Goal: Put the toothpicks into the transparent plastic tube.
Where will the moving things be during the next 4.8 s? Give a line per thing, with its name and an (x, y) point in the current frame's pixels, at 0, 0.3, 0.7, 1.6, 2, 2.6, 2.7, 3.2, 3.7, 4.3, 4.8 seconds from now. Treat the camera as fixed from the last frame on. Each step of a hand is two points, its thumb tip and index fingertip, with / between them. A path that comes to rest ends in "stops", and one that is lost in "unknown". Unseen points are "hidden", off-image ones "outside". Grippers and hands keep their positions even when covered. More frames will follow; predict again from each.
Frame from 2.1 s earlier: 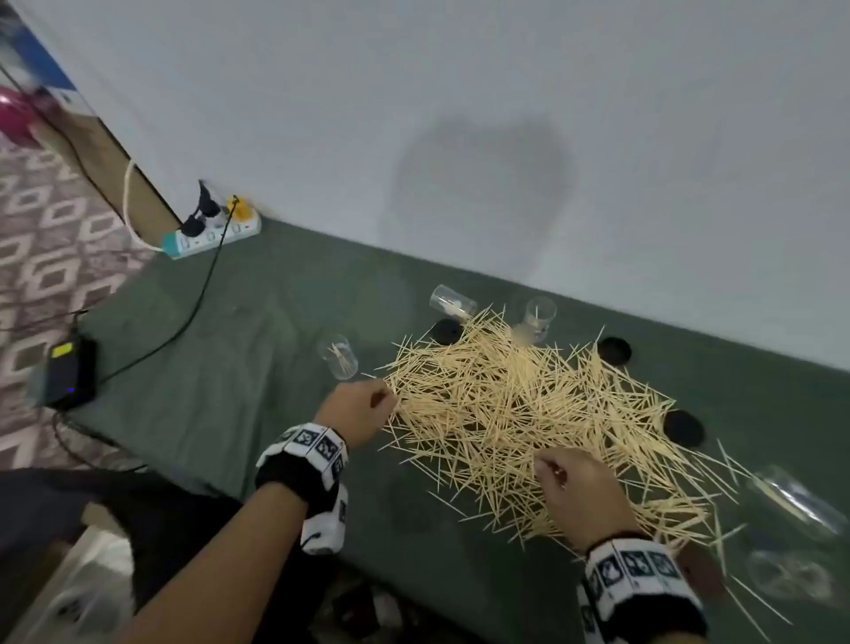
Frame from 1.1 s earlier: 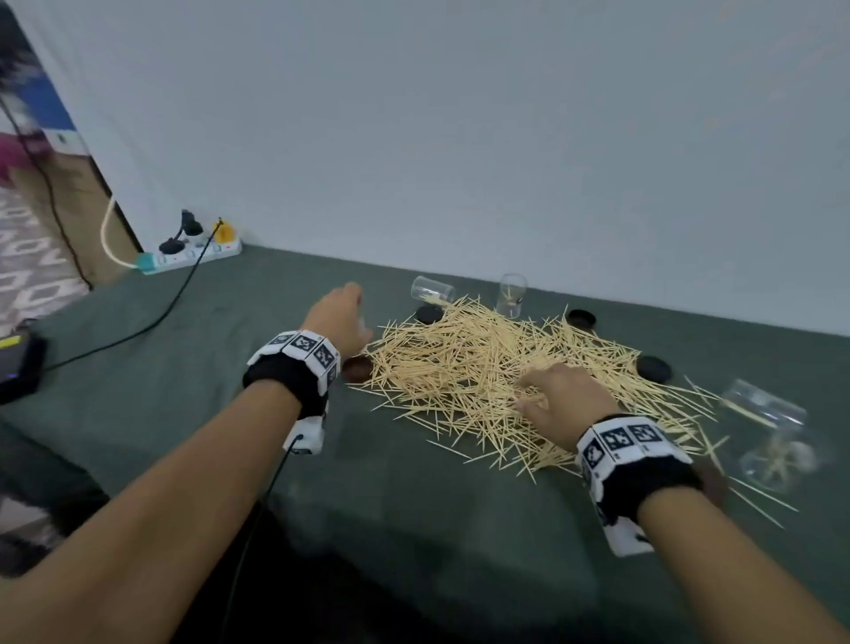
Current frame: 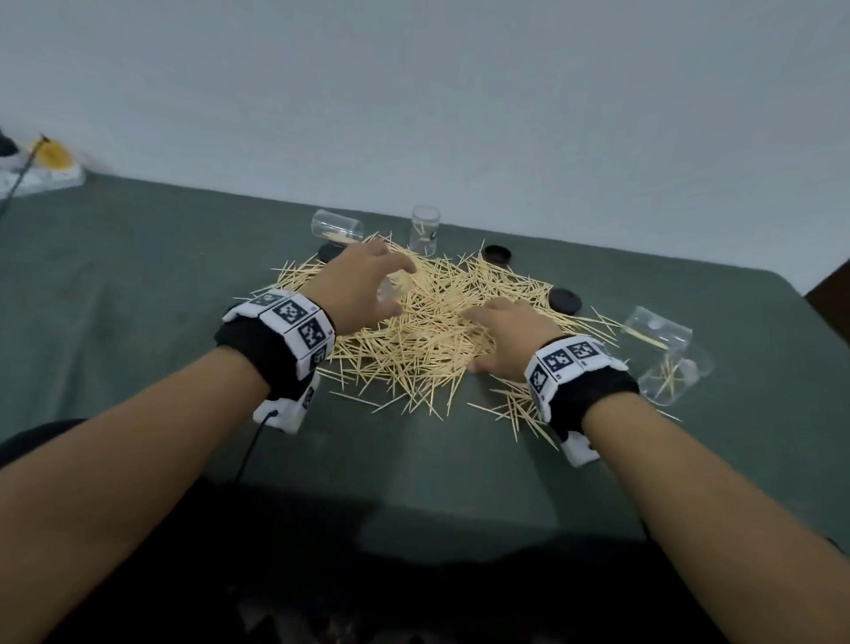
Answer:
transparent plastic tube: (388, 287) (392, 278) (396, 272) (368, 270) (370, 267) (369, 269) (369, 269) (392, 281) (401, 282) stops
small bunch of toothpicks: hidden hidden hidden (449, 312) (466, 302) (467, 284) (466, 280) (439, 282) (423, 284) stops
left hand: (407, 309)/(413, 270) (407, 298)/(416, 262) (410, 291)/(423, 257) (382, 294)/(386, 254) (384, 292)/(391, 251) (384, 297)/(389, 255) (385, 297)/(390, 256) (411, 309)/(417, 265) (420, 305)/(422, 259) stops
right hand: (466, 367)/(459, 311) (457, 344)/(450, 307) (456, 326)/(446, 301) (455, 320)/(437, 299) (463, 315)/(451, 290) (460, 291)/(452, 272) (460, 287)/(452, 267) (431, 293)/(421, 270) (428, 291)/(415, 273) (428, 291)/(411, 274) (430, 299)/(412, 253)

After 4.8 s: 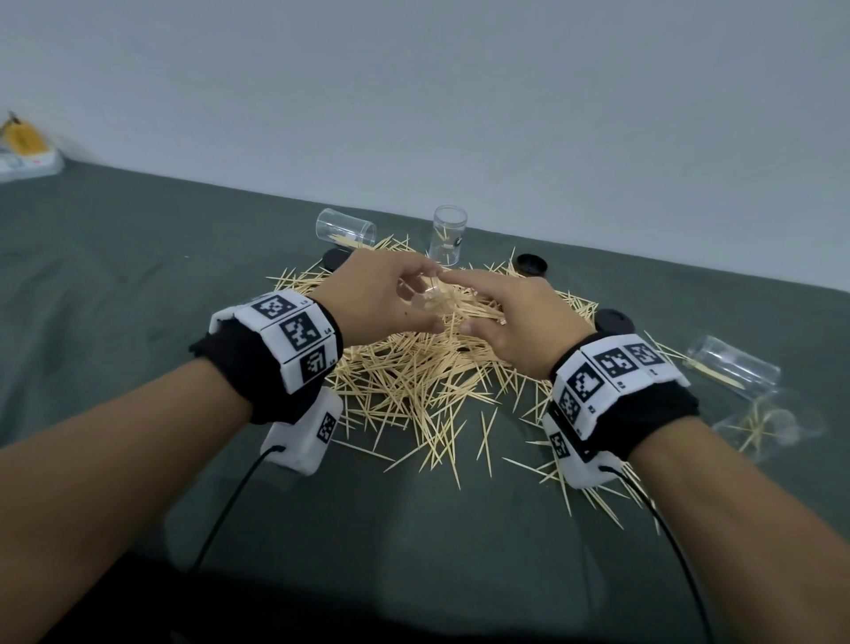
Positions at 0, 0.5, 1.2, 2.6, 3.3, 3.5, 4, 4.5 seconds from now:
small bunch of toothpicks: (456, 301) (458, 302) (446, 306) (422, 298) (424, 301) (423, 302) (419, 301) (413, 297)
small bunch of toothpicks: hidden hidden hidden hidden hidden hidden (486, 336) (494, 316)
right hand: (460, 325)/(438, 267) (460, 323)/(460, 276) (465, 313)/(442, 293) (486, 383)/(478, 305) (482, 364)/(477, 317) (486, 359)/(483, 323) (493, 349)/(502, 345) (502, 328)/(493, 304)

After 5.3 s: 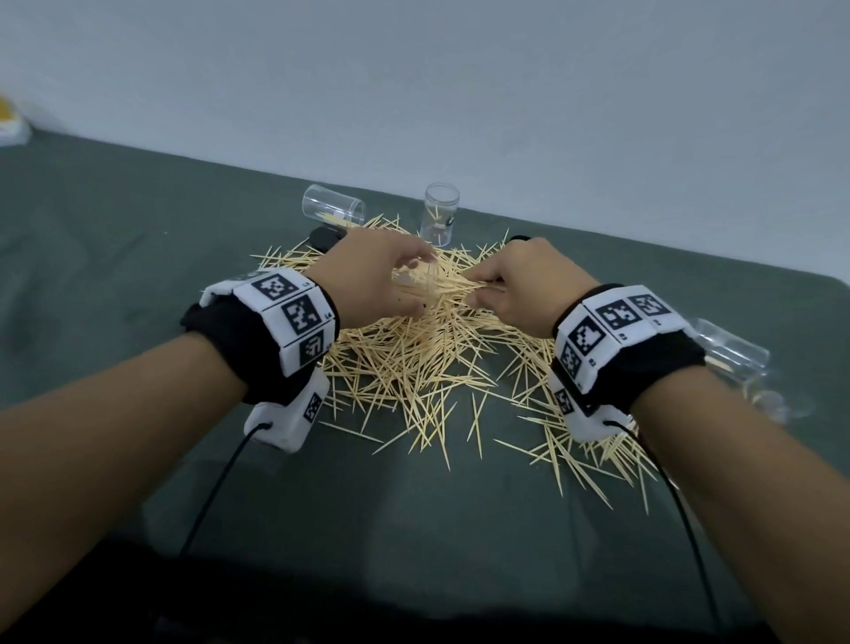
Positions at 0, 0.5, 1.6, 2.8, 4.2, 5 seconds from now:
transparent plastic tube: (413, 277) (407, 270) (423, 270) (426, 272) (423, 264) (391, 255)
small bunch of toothpicks: (462, 284) (452, 287) (435, 279) (442, 278) (426, 269) hidden
left hand: (429, 310)/(434, 254) (421, 303)/(421, 244) (445, 305)/(445, 248) (449, 305)/(441, 246) (443, 298)/(433, 242) (413, 284)/(400, 233)
right hand: (467, 295)/(473, 289) (466, 293)/(459, 293) (449, 282)/(432, 272) (459, 275)/(436, 262) (472, 243)/(455, 236) (444, 339)/(446, 313)

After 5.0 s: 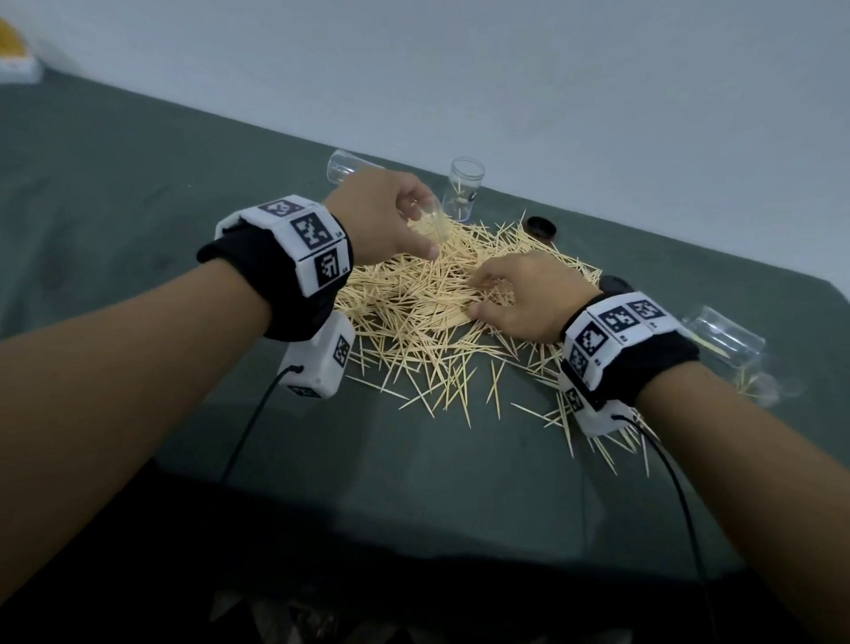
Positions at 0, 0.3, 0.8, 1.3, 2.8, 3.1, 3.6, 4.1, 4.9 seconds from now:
transparent plastic tube: (424, 222) (428, 225) (437, 229) (438, 235) (440, 235) (440, 237) (434, 238) (429, 237) (447, 234)
small bunch of toothpicks: hidden hidden hidden hidden hidden (497, 298) (497, 284) (498, 259) (473, 242)
left hand: (444, 251)/(432, 201) (446, 255)/(436, 206) (455, 257)/(443, 212) (456, 265)/(445, 215) (459, 266)/(447, 216) (457, 269)/(448, 219) (450, 273)/(445, 218) (437, 269)/(443, 214) (468, 270)/(462, 213)
right hand: (468, 307)/(468, 284) (461, 331)/(452, 269) (483, 330)/(476, 265) (486, 317)/(472, 271) (491, 308)/(505, 275) (498, 312)/(501, 295) (503, 291)/(509, 298) (510, 264)/(532, 277) (477, 247)/(473, 247)

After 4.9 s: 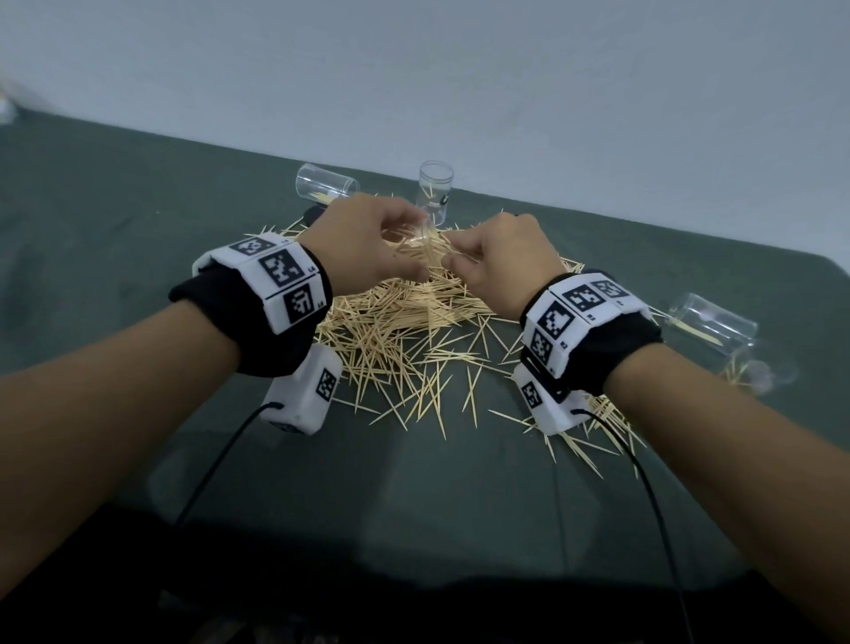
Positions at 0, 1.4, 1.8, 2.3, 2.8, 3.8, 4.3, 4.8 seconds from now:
small bunch of toothpicks: (438, 247) (445, 246) (446, 244) (440, 247) (438, 246) (432, 245) (431, 240) (411, 233)
left hand: (433, 276)/(426, 218) (437, 280)/(430, 225) (436, 274)/(423, 220) (440, 278)/(430, 226) (435, 267)/(422, 216) (445, 275)/(438, 224) (449, 276)/(447, 226) (432, 266)/(431, 210)
right hand: (442, 252)/(441, 251) (442, 254)/(438, 238) (451, 252)/(444, 221) (451, 244)/(441, 230) (437, 253)/(432, 229) (463, 236)/(442, 231) (460, 226)/(443, 225) (485, 245)/(426, 220)

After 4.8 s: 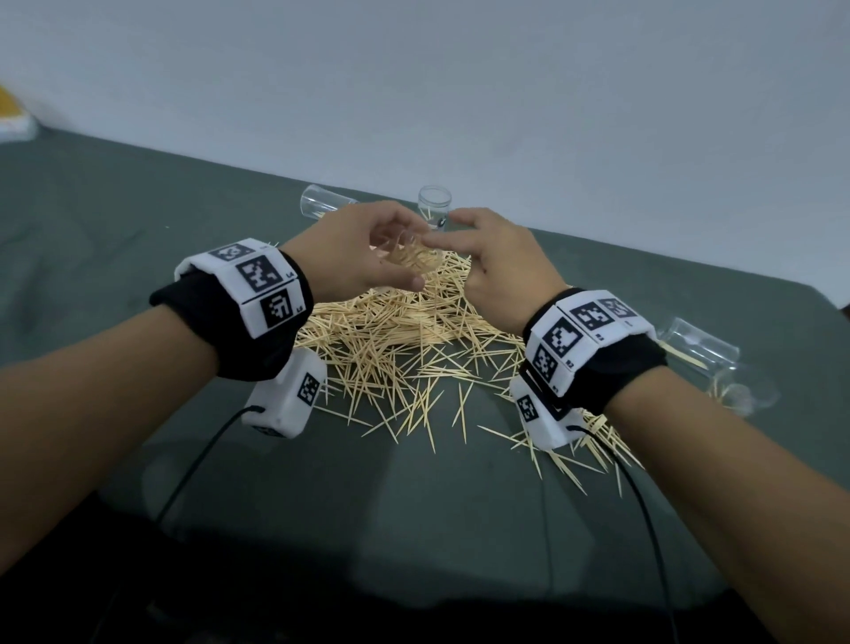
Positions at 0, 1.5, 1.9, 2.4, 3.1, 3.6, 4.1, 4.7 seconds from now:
transparent plastic tube: (404, 251) (358, 239) (365, 246) (381, 251) (385, 254) (385, 254) (380, 256) (366, 258)
small bunch of toothpicks: hidden hidden (405, 318) (435, 325) (427, 318) (429, 319) (430, 318) (441, 315)
left hand: (426, 285)/(428, 233) (369, 271)/(368, 220) (377, 277)/(379, 227) (389, 283)/(393, 232) (395, 286)/(397, 233) (396, 286)/(397, 232) (392, 288)/(395, 234) (383, 292)/(391, 237)
right hand: (477, 266)/(422, 241) (401, 368)/(392, 297) (416, 331)/(400, 303) (442, 354)/(447, 280) (438, 339)/(422, 297) (445, 340)/(437, 274) (442, 327)/(427, 300) (460, 325)/(434, 288)

